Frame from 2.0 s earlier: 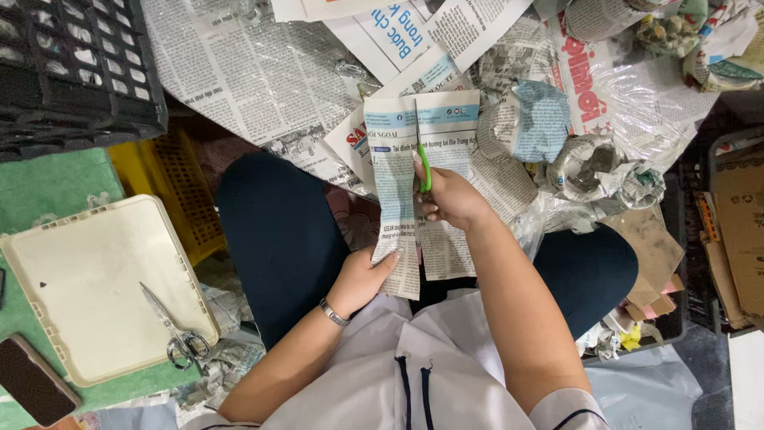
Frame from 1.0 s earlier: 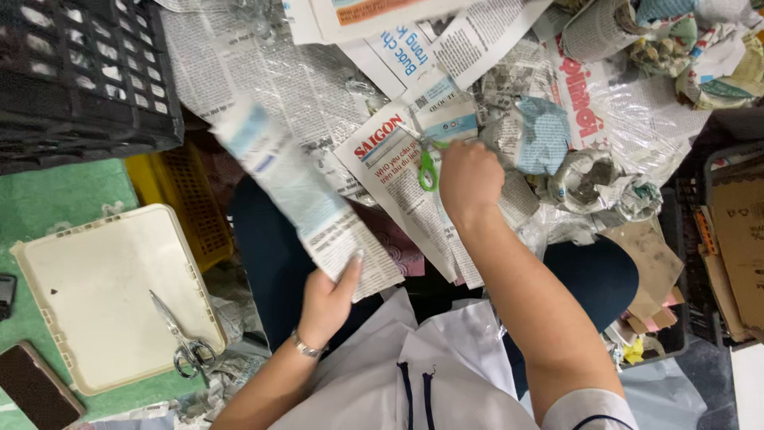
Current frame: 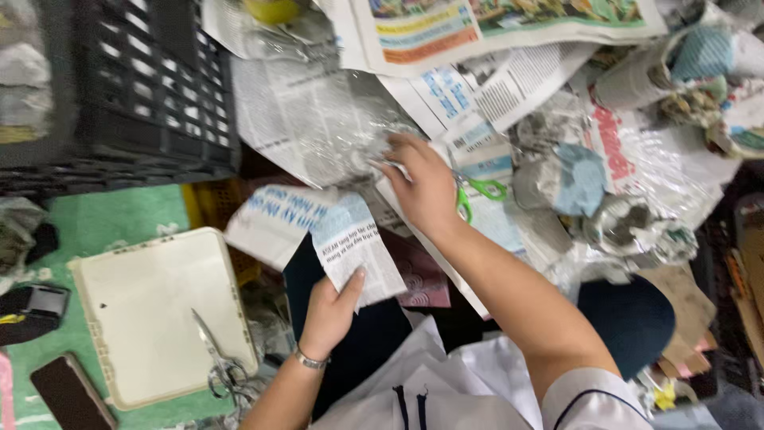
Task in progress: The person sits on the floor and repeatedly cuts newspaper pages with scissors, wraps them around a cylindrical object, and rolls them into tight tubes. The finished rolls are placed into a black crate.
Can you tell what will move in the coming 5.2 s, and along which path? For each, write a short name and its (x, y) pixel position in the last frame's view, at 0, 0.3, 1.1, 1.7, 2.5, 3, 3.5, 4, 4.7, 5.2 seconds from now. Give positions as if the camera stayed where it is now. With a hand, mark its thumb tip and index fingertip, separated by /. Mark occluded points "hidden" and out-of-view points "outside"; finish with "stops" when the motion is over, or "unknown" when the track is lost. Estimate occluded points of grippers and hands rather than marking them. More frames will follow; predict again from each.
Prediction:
newspaper strip with ASEAN headline: (328, 233) (409, 203) (422, 195) (457, 219) (444, 186) (363, 151) (381, 164) (420, 201) (398, 204) (403, 209)
small clear glass: (384, 149) (466, 257) (443, 269) (451, 269) (438, 280) (509, 296) (509, 286) (446, 247) stops
left hand: (361, 273)/(364, 263) (416, 246)/(421, 239) (417, 244)/(441, 244) (432, 242)/(452, 248) (426, 227)/(432, 217) (405, 204)/(398, 170) (419, 222)/(418, 187) (434, 266)/(448, 246) (424, 268)/(440, 222) (428, 263)/(440, 236)
right hand: (386, 167)/(392, 159) (507, 249)/(504, 259) (476, 277)/(475, 282) (484, 269)/(481, 276) (467, 269)/(471, 272) (525, 287)/(533, 284) (530, 280)/(535, 277) (479, 248)/(474, 244) (468, 244)/(468, 243) (467, 232)/(478, 213)

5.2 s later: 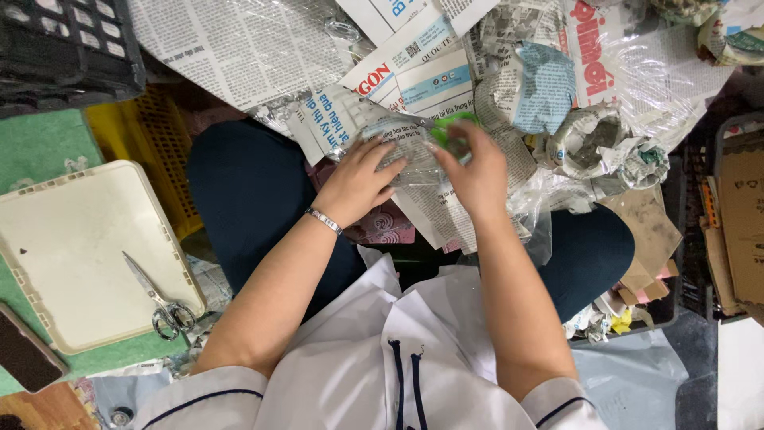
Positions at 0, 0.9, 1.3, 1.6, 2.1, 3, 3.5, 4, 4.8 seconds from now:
newspaper strip with ASEAN headline: (364, 129) (413, 116) (420, 120) (413, 121) (411, 122) (420, 134) (417, 132) (440, 128) (423, 138)
left hand: (392, 190)/(405, 160) (411, 176)/(415, 160) (413, 167)/(414, 151) (412, 173)/(422, 156) (411, 178)/(414, 153) (418, 183)/(421, 137) (406, 184)/(421, 165) (411, 182)/(416, 164) (416, 169)/(430, 144)
right hand: (432, 154)/(447, 133) (438, 169)/(454, 133) (432, 178)/(434, 159) (435, 175)/(438, 152) (436, 181)/(436, 150) (437, 188)/(436, 162) (435, 181)/(434, 155) (434, 199)/(437, 165) (439, 206)/(437, 181)

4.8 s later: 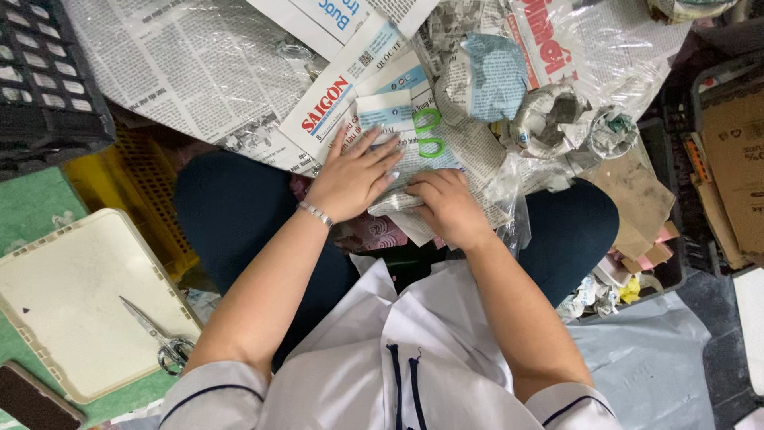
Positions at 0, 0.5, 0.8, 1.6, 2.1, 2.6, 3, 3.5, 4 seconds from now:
newspaper strip with ASEAN headline: (392, 149) (397, 133) (396, 131) (393, 127) (387, 115) (393, 130) (395, 133) (385, 138) (389, 143)
left hand: (389, 180)/(400, 154) (387, 149)/(404, 119) (386, 143)/(403, 115) (384, 141)/(400, 112) (389, 192)/(395, 165) (386, 207)/(390, 171) (384, 196)/(391, 171) (387, 191)/(391, 168) (390, 195)/(395, 173)
right hand: (417, 213)/(411, 190) (422, 185)/(413, 156) (423, 194)/(412, 167) (412, 195)/(405, 169) (412, 181)/(411, 160) (414, 198)/(410, 170) (413, 203)/(413, 171) (415, 190)/(410, 158) (413, 193)/(405, 163)

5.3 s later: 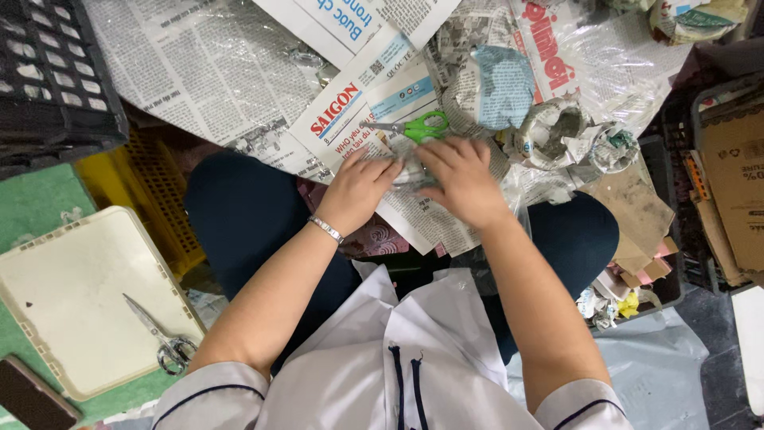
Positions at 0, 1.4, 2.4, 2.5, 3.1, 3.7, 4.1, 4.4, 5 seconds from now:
newspaper strip with ASEAN headline: (406, 167) (404, 200) (422, 234) (425, 232) (431, 241) (429, 239) (437, 285) (427, 256) (414, 226)
left hand: (387, 183)/(400, 163) (394, 210)/(397, 196) (426, 258)/(428, 239) (426, 261)/(427, 240) (423, 260)/(425, 230) (423, 258)/(421, 240) (410, 325)/(422, 316) (418, 295)/(419, 292) (408, 247)/(406, 224)
right hand: (424, 194)/(420, 153) (413, 178)/(417, 172) (386, 263)/(444, 190) (395, 244)/(428, 179) (408, 243)/(411, 226) (407, 256)/(414, 229) (437, 333)/(423, 297) (401, 269)/(411, 257) (395, 222)/(405, 213)

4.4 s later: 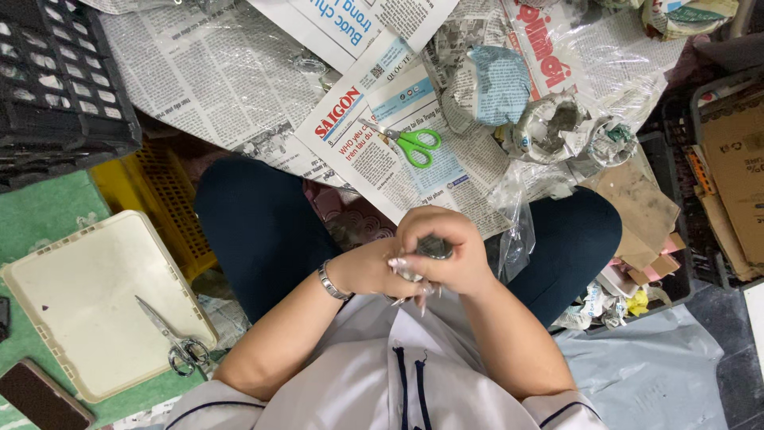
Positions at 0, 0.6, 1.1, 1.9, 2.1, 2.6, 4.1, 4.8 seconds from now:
newspaper strip with ASEAN headline: (427, 253) (414, 224) (287, 86) (256, 25) (277, 38) (277, 38) hidden hidden
newspaper strip with blue header band: (426, 158) (426, 158) (426, 158) (426, 158) (426, 158) (426, 158) (426, 158) (382, 112)
small clear glass: hidden hidden outside outside outside outside outside (188, 16)
left hand: (420, 293)/(421, 290) (410, 245)/(407, 222) (302, 107)/(278, 102) (294, 52)/(270, 21) (293, 86)/(272, 56) (314, 130)/(306, 114) (193, 34)/outside (213, 51)/(187, 8)
right hand: (401, 266)/(411, 254) (395, 220)/(406, 211) (462, 192)/(472, 158) (470, 291)/(469, 259) (484, 326)/(482, 292) (490, 344)/(491, 314) (451, 233)/(461, 193) (373, 206)/(391, 157)

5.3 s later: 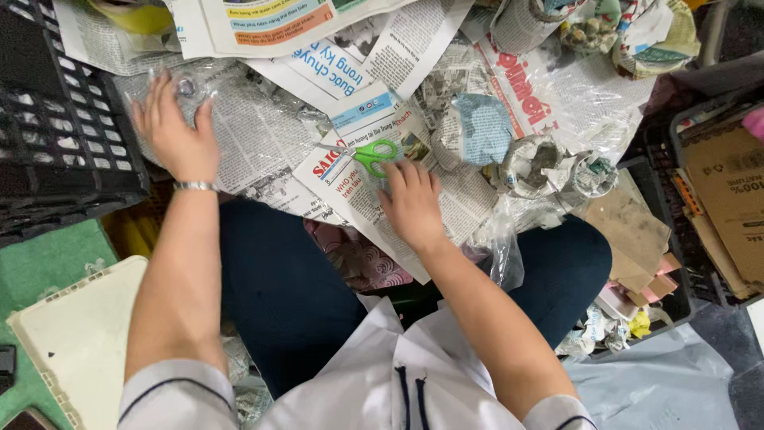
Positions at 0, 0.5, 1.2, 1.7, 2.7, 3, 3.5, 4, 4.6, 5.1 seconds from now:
green-handled scissors: (371, 155) (377, 166) (480, 88) stops
newspaper strip with blue header band: (376, 137) (377, 132) (383, 150) (381, 159) (386, 187) (386, 187) (395, 176) (390, 176) (401, 171) (395, 177)
small clear glass: (183, 87) (326, 182) (368, 195) (423, 219) (424, 221) (428, 220) (429, 217) (426, 214) (427, 224) (422, 219)
left hand: (209, 98)/(179, 76) (302, 190)/(308, 169) (355, 203)/(361, 183) (413, 239)/(416, 208) (404, 258)/(410, 192) (408, 240)/(420, 217) (404, 239)/(419, 215) (405, 228)/(416, 204) (401, 231)/(411, 209) (407, 233)/(409, 209)
right hand: (379, 194)/(385, 161) (376, 174)/(386, 160) (402, 231)/(422, 179) (427, 235)/(444, 196) (429, 231)/(442, 209) (427, 233)/(439, 209) (433, 224)/(445, 203) (435, 249)/(439, 210) (434, 242)/(433, 217) (431, 222)/(428, 194)

